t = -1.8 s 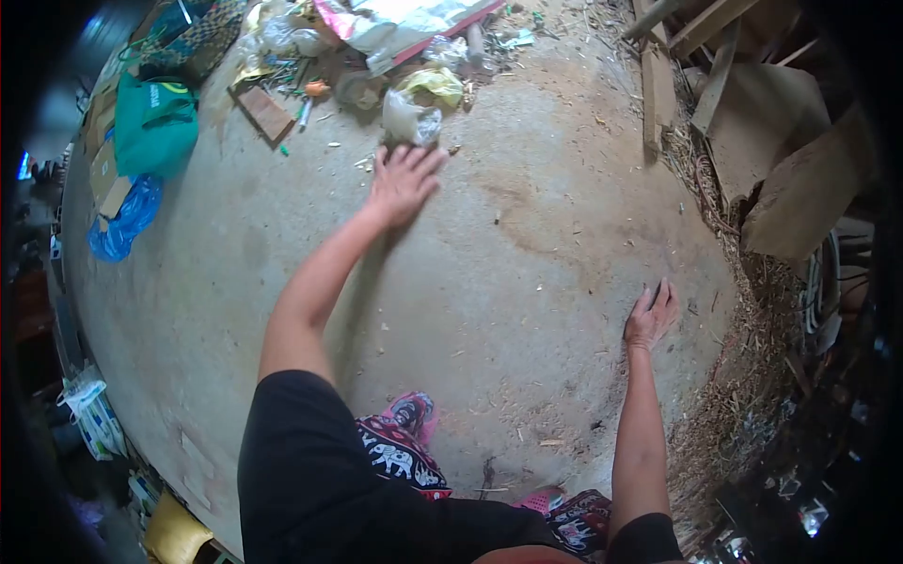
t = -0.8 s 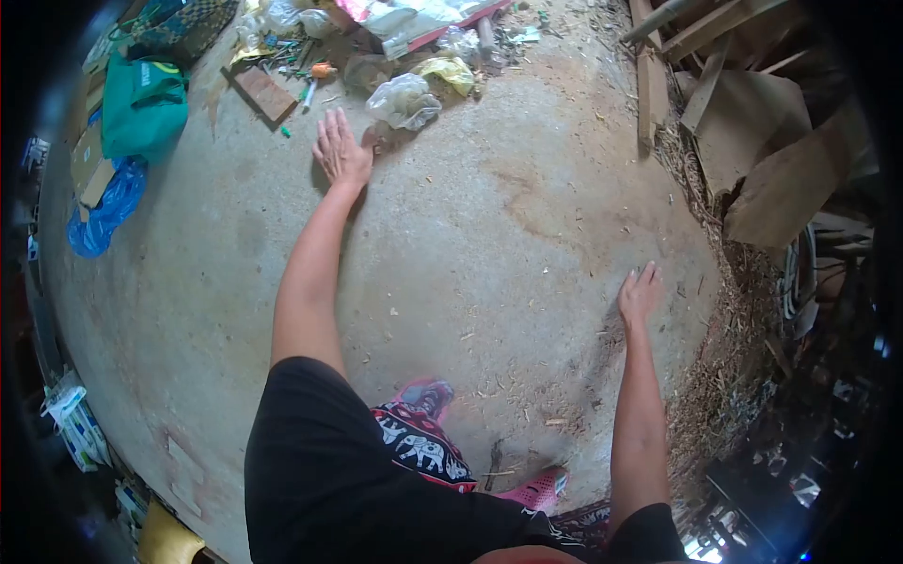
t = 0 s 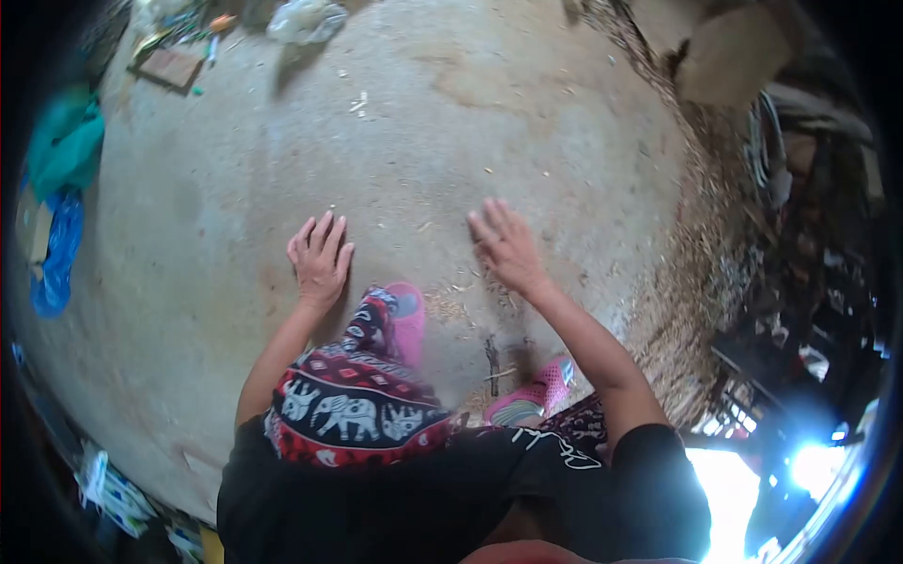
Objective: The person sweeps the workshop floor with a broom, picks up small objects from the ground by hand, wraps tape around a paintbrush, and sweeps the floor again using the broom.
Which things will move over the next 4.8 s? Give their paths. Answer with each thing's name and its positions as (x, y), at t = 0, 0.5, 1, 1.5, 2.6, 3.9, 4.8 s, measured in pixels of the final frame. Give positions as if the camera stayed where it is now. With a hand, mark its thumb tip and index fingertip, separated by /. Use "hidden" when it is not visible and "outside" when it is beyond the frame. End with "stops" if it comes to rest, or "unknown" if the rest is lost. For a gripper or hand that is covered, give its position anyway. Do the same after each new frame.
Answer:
small metal piece: (581, 279) (581, 279) (581, 279) (616, 281) (649, 294) (659, 305) (641, 303)
left hand: (348, 247)/(341, 221) (344, 245)/(349, 228) (409, 215)/(416, 207) (611, 279)/(612, 274) (634, 294)/(633, 287) (680, 319)/(681, 310) (660, 320)/(657, 316)
right hand: (487, 245)/(479, 213) (598, 318)/(597, 293) (594, 310)/(595, 299) (625, 293)/(625, 286) (660, 300)/(658, 298) (674, 320)/(669, 317) (639, 311)/(651, 300)

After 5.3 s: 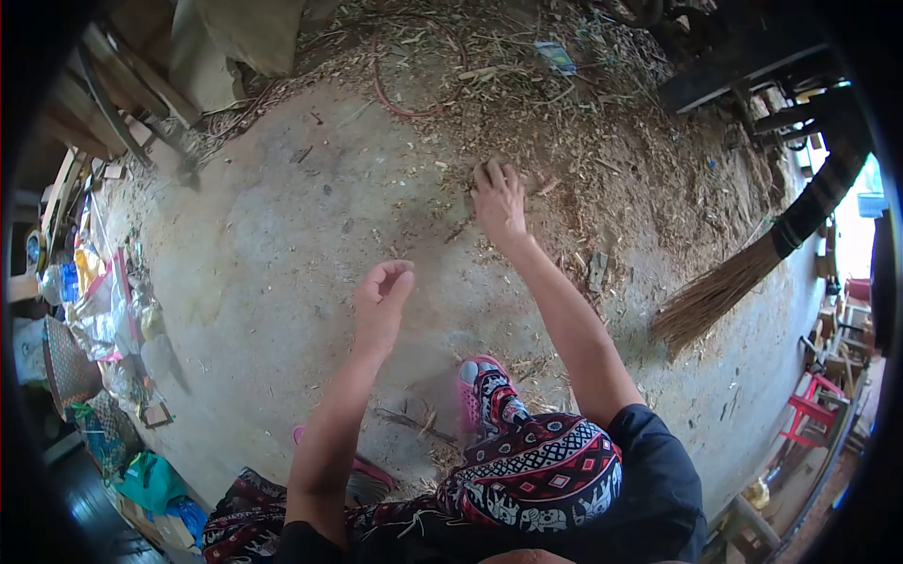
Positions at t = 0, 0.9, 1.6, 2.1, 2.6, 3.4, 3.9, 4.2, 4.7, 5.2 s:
straw broom with black wrapped handle: (814, 202) (814, 202) (814, 202) (814, 202) (814, 202) (814, 202) (814, 202) (814, 202) (843, 144) hidden
red rubber loop: (416, 82) (416, 82) (405, 118) (350, 70) stops
left hand: (407, 273)/(407, 270) (389, 292)/(388, 289) (376, 290)/(379, 291) (353, 314)/(354, 315) (255, 371)/(256, 364) (164, 404)/(166, 406) (71, 301)/(117, 288) (229, 260)/(244, 263) (224, 222)/(226, 223) (228, 492)/(231, 478)
right hand: (482, 193)/(483, 168) (466, 135)/(466, 121) (401, 148)/(404, 149) (391, 94)/(387, 65) (514, 162)/(510, 152) (405, 303)/(402, 300) (231, 351)/(173, 368) (673, 163)/(670, 141) unknown

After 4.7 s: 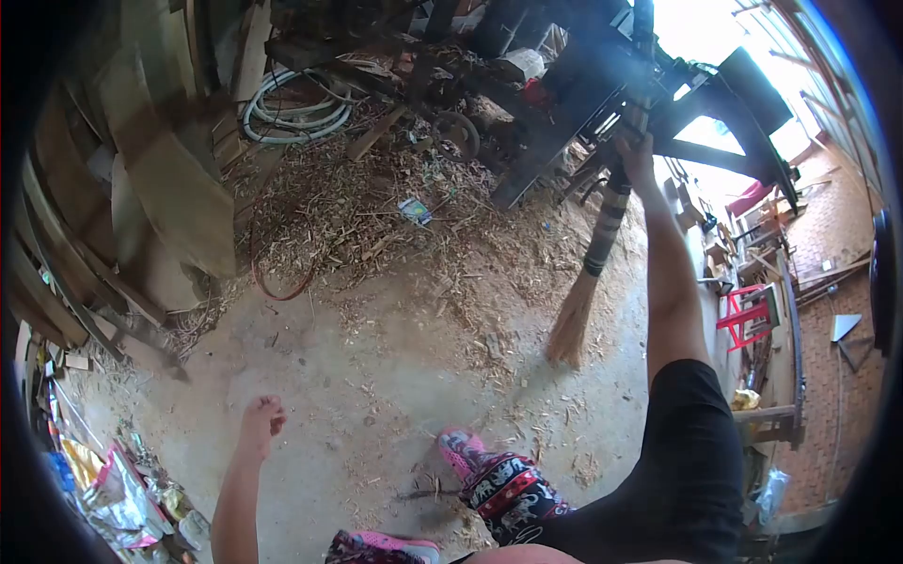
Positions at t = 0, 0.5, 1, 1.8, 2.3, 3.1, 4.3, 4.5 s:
straw broom with black wrapped handle: (622, 176) (669, 195) (749, 287) (750, 356) (749, 353) (748, 349) (626, 135) (626, 135)
red plastic cup: hidden hidden hidden (549, 95) (548, 107) (539, 121) (662, 115) (695, 123)
left hand: (274, 401)/(273, 401) (358, 552)/(353, 546) (687, 322)/(666, 328) (550, 100)/(540, 89) (532, 103)/(536, 98) (527, 103)/(530, 109) (617, 81)/(598, 105) (689, 76)/(676, 103)
right hand: (616, 134)/(632, 132) (681, 172)/(687, 164) (762, 265)/(765, 263) (768, 324)/(768, 321) unknown

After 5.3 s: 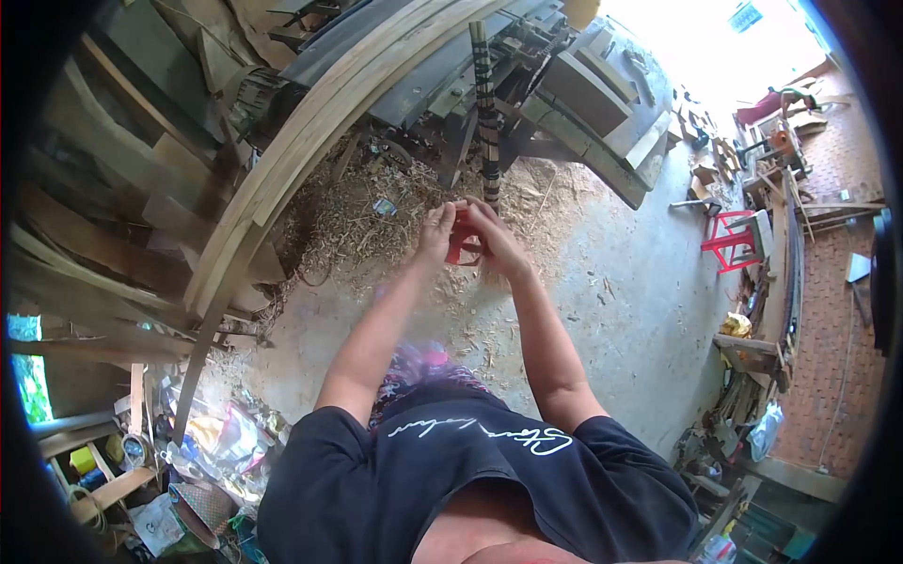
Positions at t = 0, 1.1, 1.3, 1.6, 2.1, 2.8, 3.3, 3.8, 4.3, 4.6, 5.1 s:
red plastic cup: (463, 241) (351, 257) (337, 252) (340, 208) (352, 243) (519, 253) (649, 306) (701, 273) (697, 234) (692, 200) (705, 157)
left hand: (453, 206)/(467, 205) (357, 259)/(353, 237) (331, 255)/(328, 221) (256, 220)/(284, 206) (325, 224)/(344, 226) (530, 277)/(528, 247) (650, 334)/(655, 279) (711, 264)/(703, 265) (697, 234)/(693, 217) (684, 206)/(679, 190) (711, 141)/(696, 137)
right hand: (476, 212)/(470, 205) (355, 238)/(359, 227) (332, 217)/(336, 215) (350, 184)/(346, 195) (361, 219)/(367, 217) (522, 272)/(519, 263) (666, 291)/(657, 278) (718, 268)/(701, 257) (704, 232)/(701, 224) (704, 202)/(703, 186) (696, 149)/(693, 146)

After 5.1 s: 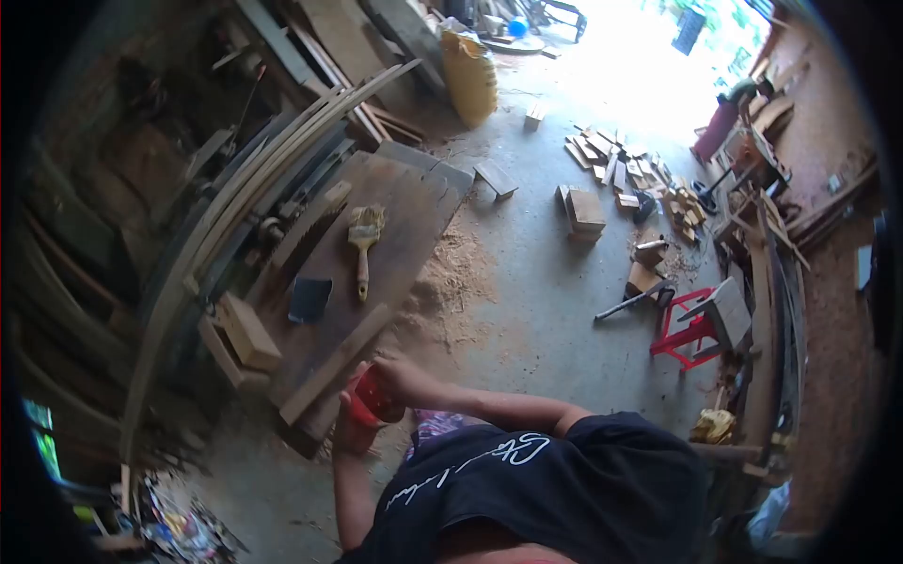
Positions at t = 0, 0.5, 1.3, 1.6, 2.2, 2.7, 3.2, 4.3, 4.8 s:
red plastic cup: (375, 399) (310, 327) (309, 307) (323, 306) (323, 298) (330, 283) (342, 277) (306, 322) (306, 318)
yellow-handled paintbrush: (364, 243) (365, 239) (361, 202) (345, 232) (343, 249) (354, 249) (357, 248) (272, 308) (280, 292)
left hand: (342, 392)/(364, 368) (336, 336)/(287, 315) (281, 320)/(298, 299) (292, 319)/(308, 295) (297, 308)/(312, 281) (300, 292)/(322, 265) (313, 291)/(330, 258) (363, 374)/(365, 370) (324, 335)/(323, 347)
right hand: (373, 383)/(377, 374) (364, 262)/(365, 244) (360, 209)/(352, 206) (348, 204)/(334, 205) (351, 237)/(337, 227) (361, 238)/(351, 232) (367, 252)/(353, 247) (301, 315)/(281, 307) (303, 302)/(287, 291)

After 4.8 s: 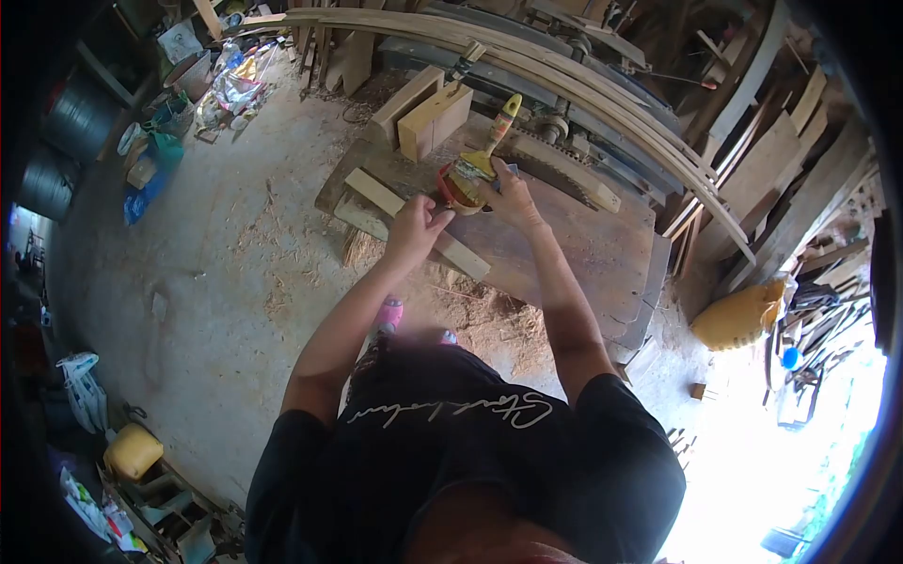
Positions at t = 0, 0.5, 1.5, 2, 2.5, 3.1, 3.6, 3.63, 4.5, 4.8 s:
yellow-handled paintbrush: (484, 154) (509, 157) (496, 161) (496, 161) hidden hidden hidden hidden hidden hidden
short flat wooden strip: (415, 223) (415, 223) (433, 222) (231, 320) (192, 398) (262, 520) outside outside outside outside
left hand: (444, 212)/(431, 212) (489, 227)/(482, 226) (398, 288)/(398, 287) (272, 299)/(276, 295) (201, 385)/(201, 382) (262, 502)/(273, 505) (317, 555)/(332, 563) (318, 561)/outside outside outside
right hand: (478, 183)/(487, 161) (501, 177)/(507, 169) (477, 280)/(466, 254) (272, 336)/(258, 318) (199, 397)/(196, 390) (216, 396)/(216, 388) (232, 471)/(232, 465) (235, 476)/(234, 471) outside outside

